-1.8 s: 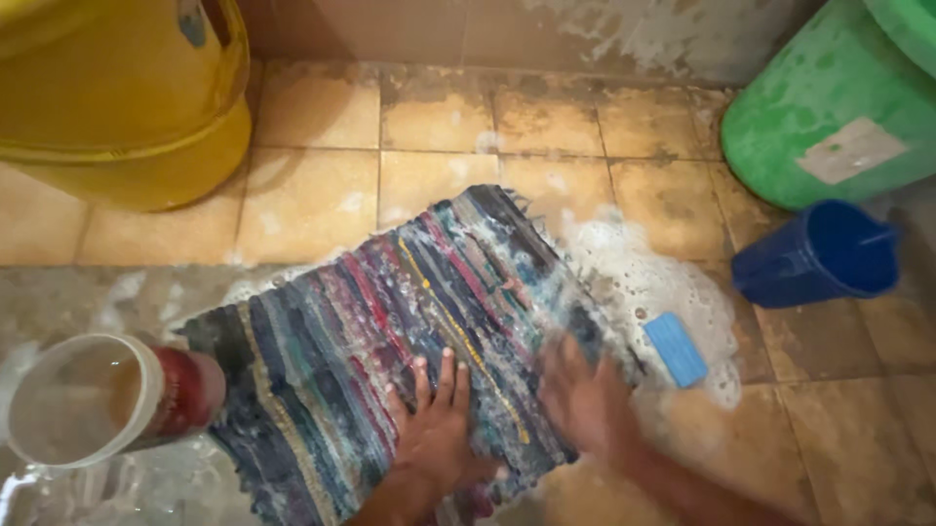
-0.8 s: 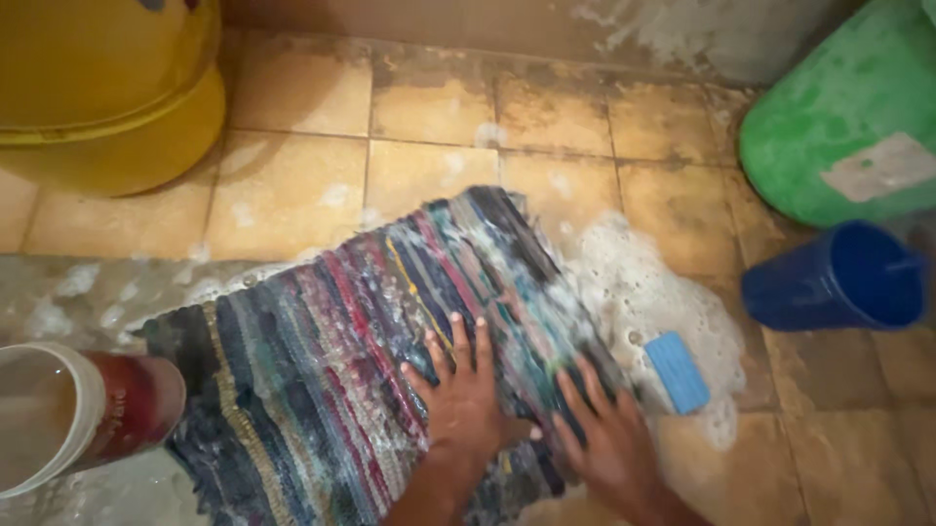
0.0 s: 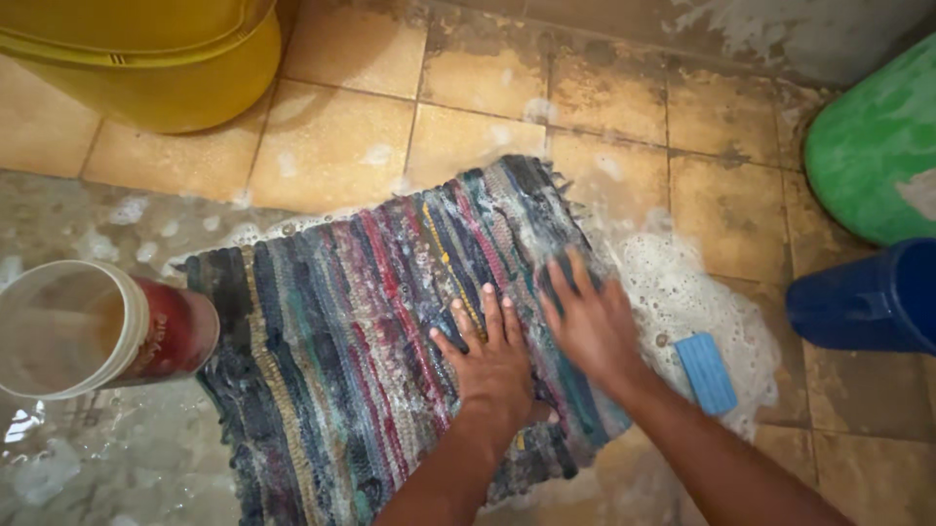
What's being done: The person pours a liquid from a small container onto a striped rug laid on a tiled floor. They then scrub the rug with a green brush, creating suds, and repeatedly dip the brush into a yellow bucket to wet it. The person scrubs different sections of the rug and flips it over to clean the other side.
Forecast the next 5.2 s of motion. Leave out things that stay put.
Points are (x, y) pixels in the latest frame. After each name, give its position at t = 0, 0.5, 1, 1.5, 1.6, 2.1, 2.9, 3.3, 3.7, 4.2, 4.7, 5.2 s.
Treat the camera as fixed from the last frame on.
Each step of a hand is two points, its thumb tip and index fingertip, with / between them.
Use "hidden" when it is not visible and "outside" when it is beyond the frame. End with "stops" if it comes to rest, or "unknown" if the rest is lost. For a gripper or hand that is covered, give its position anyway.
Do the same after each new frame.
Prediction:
green and black scrub brush: (569, 292) (620, 376) (605, 340) (535, 206) (572, 280) (521, 187) (552, 260) (529, 204) (600, 339) (571, 238) (534, 182) (595, 295)
left hand: (551, 419)/(501, 298) (556, 415)/(500, 294) (558, 387)/(503, 283) (559, 383)/(509, 266) (557, 383)/(510, 269) (553, 378)/(508, 263) (550, 378)/(505, 264) (545, 373)/(503, 261) (549, 370)/(506, 259) (552, 379)/(509, 267) (550, 383)/(508, 270) (548, 367)/(506, 254)
right hand: (546, 300)/(555, 262) (593, 384)/(600, 339) (574, 356)/(583, 309) (512, 217)/(519, 178) (549, 289)/(556, 251) (498, 200)/(505, 166) (521, 263)/(530, 228) (502, 204)/(513, 171) (574, 354)/(580, 311) (552, 257)/(557, 219) (512, 191)/(518, 155) (571, 310)/(577, 272)

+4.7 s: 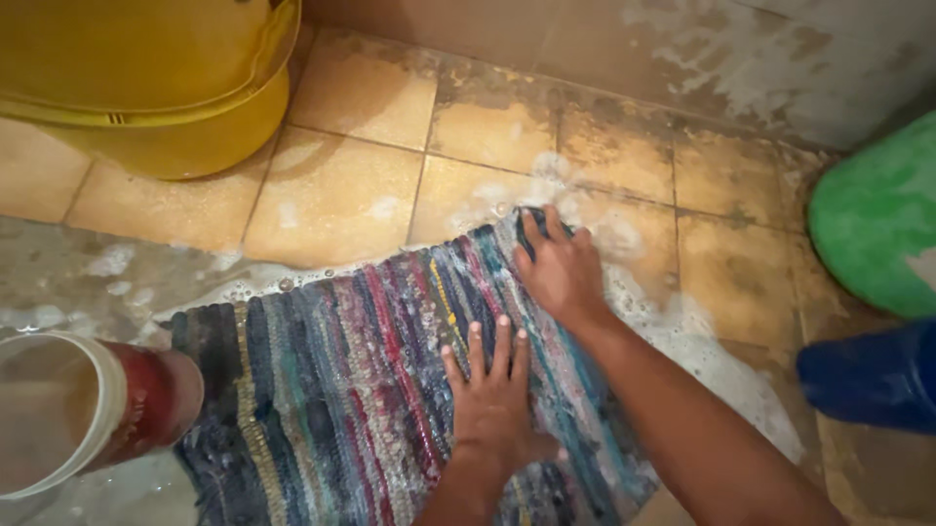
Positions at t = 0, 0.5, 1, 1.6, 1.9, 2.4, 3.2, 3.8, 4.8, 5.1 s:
green and black scrub brush: (544, 245) (602, 364) (636, 435) (594, 348) (588, 333) (656, 454) (663, 437) (570, 265) (634, 426) (577, 253)
left hand: (555, 461)/(515, 335) (553, 443)/(514, 319) (558, 454)/(516, 330) (555, 458)/(518, 334) (557, 461)/(518, 336) (567, 453)/(527, 334) (578, 462)/(533, 337) (572, 457)/(533, 334) stops
right hand: (521, 252)/(529, 217) (577, 379)/(585, 339) (606, 441)/(613, 393) (571, 358)/(582, 320) (557, 341)/(569, 298) (626, 464)/(634, 414) (622, 437)/(634, 391) (545, 275)/(555, 235) (601, 433)/(612, 386) (553, 262)/(565, 229)

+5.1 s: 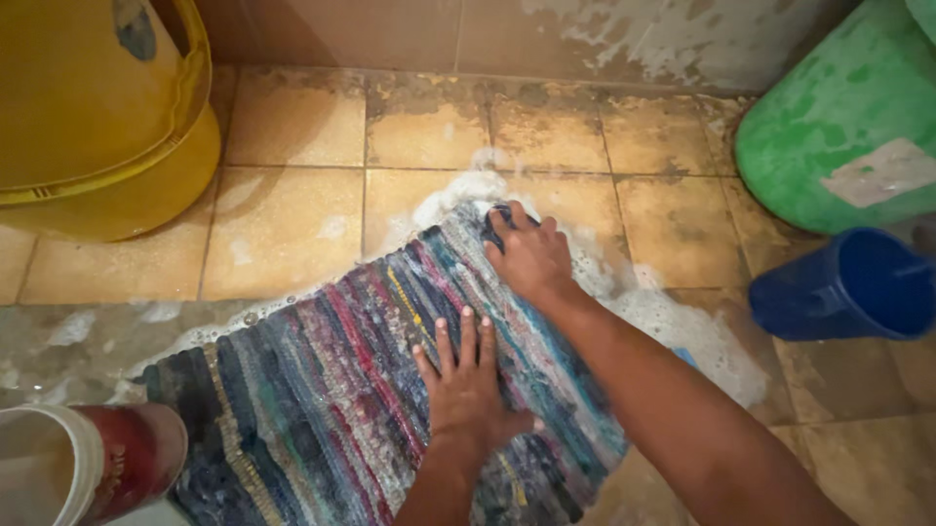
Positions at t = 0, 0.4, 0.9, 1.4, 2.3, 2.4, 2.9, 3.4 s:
green and black scrub brush: (513, 240) (627, 415) (554, 311) (452, 248) (524, 352) (576, 434) (462, 267) (485, 287)
left hand: (537, 431)/(481, 322) (532, 432)/(476, 323) (532, 427)/(476, 321) (507, 423)/(442, 309) (504, 431)/(443, 310) (503, 426)/(438, 309) (500, 427)/(443, 302) (501, 428)/(441, 310)
right hand: (492, 253)/(497, 220) (601, 427)/(602, 381) (530, 327)/(530, 283) (425, 261)/(430, 222) (505, 367)/(504, 328) (559, 464)/(557, 415) (436, 275)/(438, 236) (460, 295)/(463, 260)

